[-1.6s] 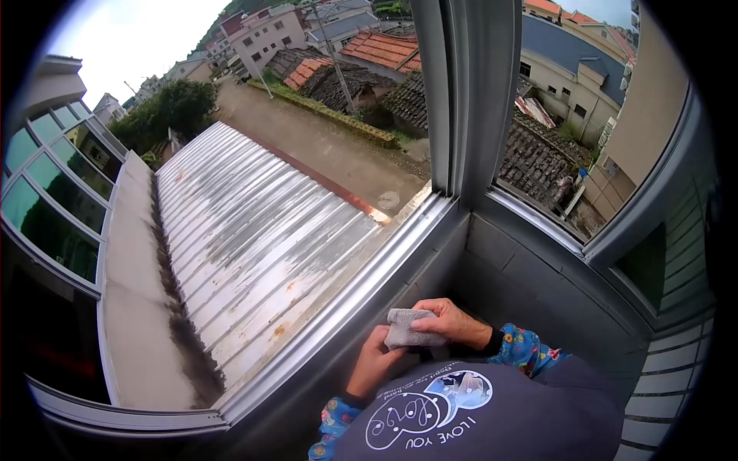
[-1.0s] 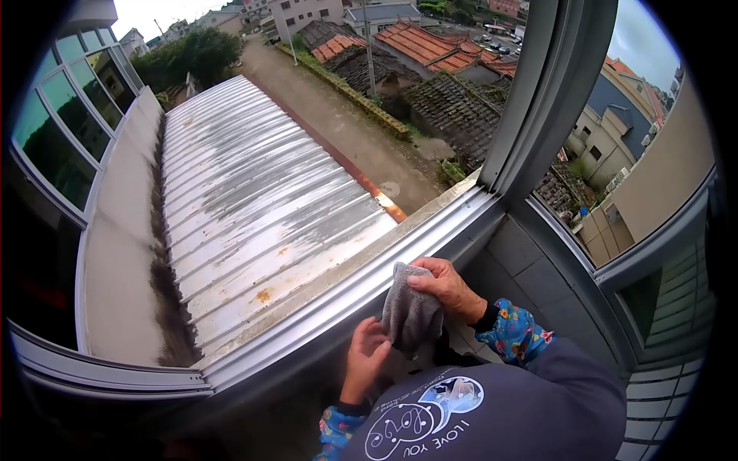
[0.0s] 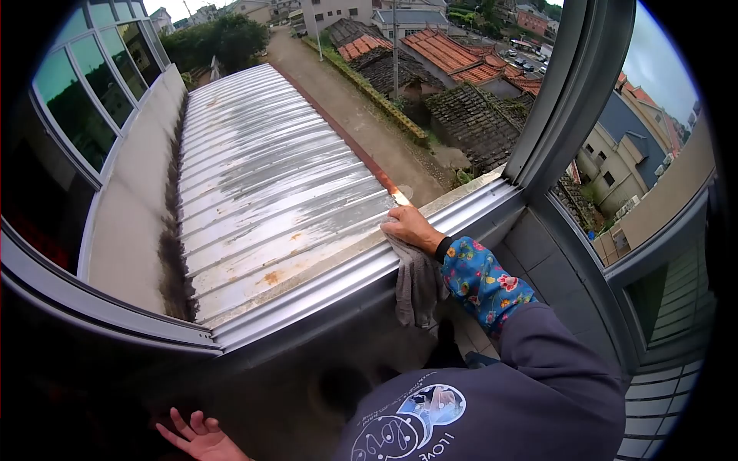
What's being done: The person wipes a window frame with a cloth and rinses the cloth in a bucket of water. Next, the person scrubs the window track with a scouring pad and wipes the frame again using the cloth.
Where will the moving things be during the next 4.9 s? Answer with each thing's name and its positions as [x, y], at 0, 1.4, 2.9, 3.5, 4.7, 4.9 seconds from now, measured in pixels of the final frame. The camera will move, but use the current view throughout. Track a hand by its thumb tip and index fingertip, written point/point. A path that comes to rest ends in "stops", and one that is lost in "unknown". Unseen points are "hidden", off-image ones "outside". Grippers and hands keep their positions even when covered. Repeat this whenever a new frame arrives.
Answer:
grey cleaning cloth: [415, 280] [415, 276] [452, 271] [615, 225] [563, 239] [563, 237]
right hand: [386, 225]/[388, 222] [383, 223]/[390, 223] [464, 221]/[455, 222] [620, 192]/[621, 183] [547, 198]/[547, 193] [548, 196]/[548, 194]

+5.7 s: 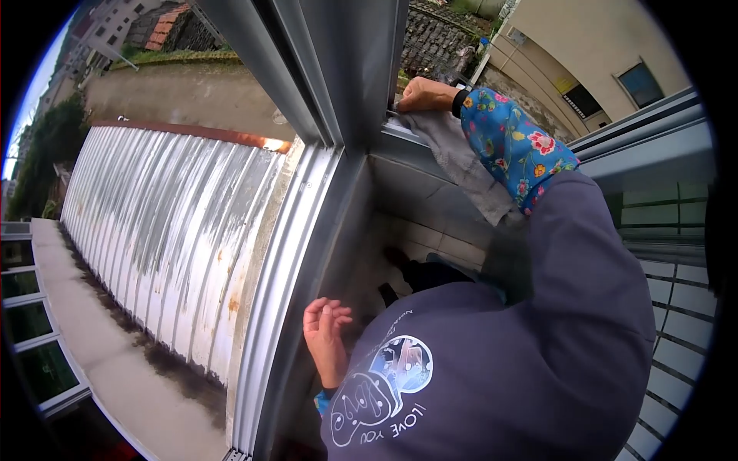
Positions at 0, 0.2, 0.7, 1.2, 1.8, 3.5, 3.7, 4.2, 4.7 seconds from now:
grey cleaning cloth: [458, 161] [464, 162] [458, 160] [473, 167] [452, 163] [450, 166] [441, 162] [461, 167] [527, 160]
left hand: [326, 306]/[325, 299] [323, 301]/[323, 293] [325, 298]/[325, 289] [309, 310]/[311, 303] [347, 284]/[348, 275] unknown
right hand: [398, 107]/[419, 108] [411, 109]/[428, 111] [402, 108]/[420, 109] [427, 113]/[439, 111] [400, 105]/[395, 101] [400, 111]/[393, 109] [403, 110]/[395, 108] [445, 124]/[442, 125] [512, 192]/[514, 181]

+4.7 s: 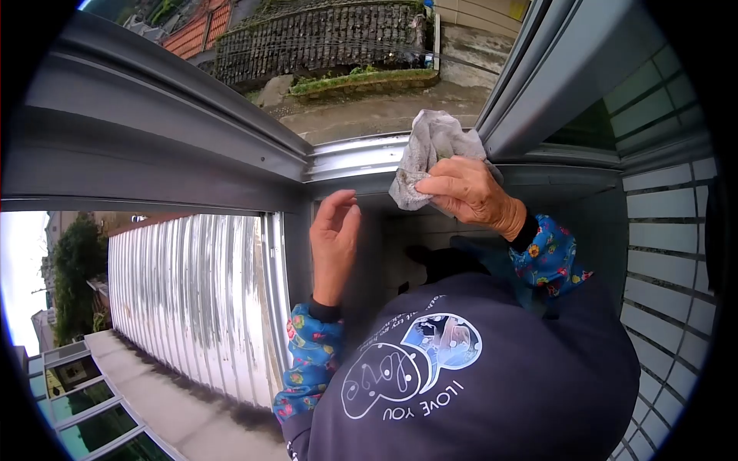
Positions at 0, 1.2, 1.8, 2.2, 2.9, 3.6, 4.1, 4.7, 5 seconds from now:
grey cleaning cloth: [432, 153] [419, 151] [434, 165] [413, 163] [422, 168] [440, 165] [439, 165] [450, 171] [442, 169]
left hand: [357, 211]/[352, 194] [436, 116]/[428, 91] [463, 121]/[470, 123] [433, 125]/[435, 124] [445, 128]/[441, 124] [452, 127]/[451, 125] [462, 127]/[460, 123] [465, 141]/[479, 121] [447, 143]/[469, 132]
right hand: [431, 195]/[423, 186] [409, 219]/[404, 202] [442, 209]/[439, 194] [438, 214]/[435, 199] [443, 214]/[441, 200] [449, 210]/[446, 197] [453, 215]/[452, 202] [452, 215]/[451, 202] [448, 213]/[448, 201]

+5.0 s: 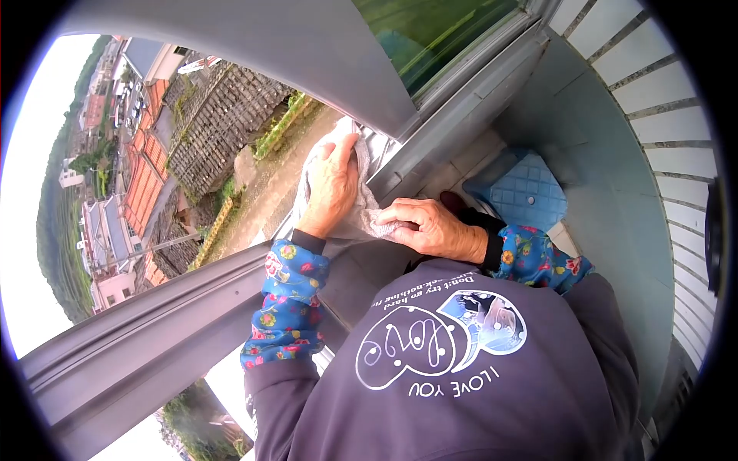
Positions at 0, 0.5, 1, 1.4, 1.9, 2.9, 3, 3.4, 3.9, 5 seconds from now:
grey cleaning cloth: [357, 194] [362, 187] [353, 192] [352, 184] [367, 178] [349, 188] [348, 189] [337, 196] [357, 183] [313, 231]
left hand: [350, 161]/[358, 135] [354, 160]/[357, 122] [342, 189]/[337, 152] [347, 183]/[342, 152] [362, 169]/[355, 133] [349, 134]/[345, 124] [346, 137]/[341, 125] [332, 156]/[324, 133] [357, 131]/[347, 135] [270, 209]/[269, 206]
right hand: [390, 230]/[382, 219] [389, 229]/[381, 219] [394, 231]/[383, 220] [388, 234]/[379, 225] [393, 222]/[387, 212] [397, 216]/[388, 206] [398, 215]/[388, 206] [399, 209]/[388, 199] [399, 219]/[388, 208] [367, 256]/[353, 250]

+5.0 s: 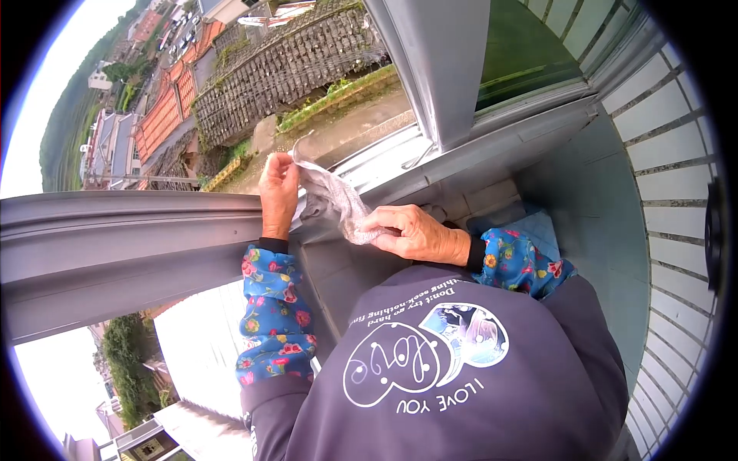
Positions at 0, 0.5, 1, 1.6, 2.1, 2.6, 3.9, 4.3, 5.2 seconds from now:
grey cleaning cloth: [332, 201] [321, 203] [320, 218] [346, 201] [354, 203] [334, 201] [332, 287] [334, 291] [347, 297]
left hand: [296, 167]/[296, 163] [275, 179]/[271, 172] [289, 174]/[280, 171] [363, 152]/[355, 146] [349, 160]/[347, 155] [317, 173]/[316, 167] [342, 287]/[323, 275] [343, 294]/[325, 281] [358, 300]/[339, 286]
right hand: [378, 240]/[367, 229] [371, 255]/[356, 246] [359, 268]/[345, 259] [369, 248]/[358, 237] [392, 239]/[378, 226] [377, 242]/[363, 231] [317, 179]/[317, 177] stops

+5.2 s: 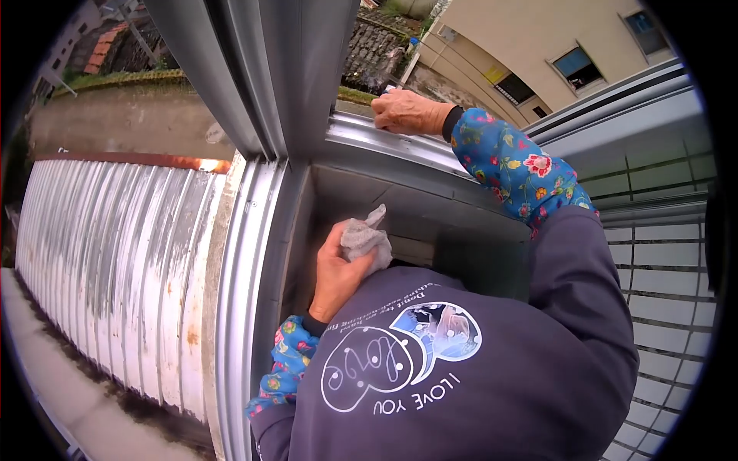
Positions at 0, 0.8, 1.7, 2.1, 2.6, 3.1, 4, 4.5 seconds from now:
grey cleaning cloth: [366, 241] [355, 246] [336, 266] [331, 300] [349, 371] outside [332, 394] [337, 422]
left hand: [375, 250]/[366, 225] [364, 255]/[355, 230] [347, 274]/[335, 248] [346, 301]/[325, 284] [359, 368]/[330, 369] outside [333, 394]/[338, 393] [335, 420]/[328, 409]
right hand: [386, 126]/[388, 126] [396, 103]/[388, 96] [391, 53]/[391, 48] [372, 64]/[372, 69] [310, 328]/[316, 325] [331, 438]/[328, 435] [326, 375]/[323, 373] [336, 434]/[339, 432]

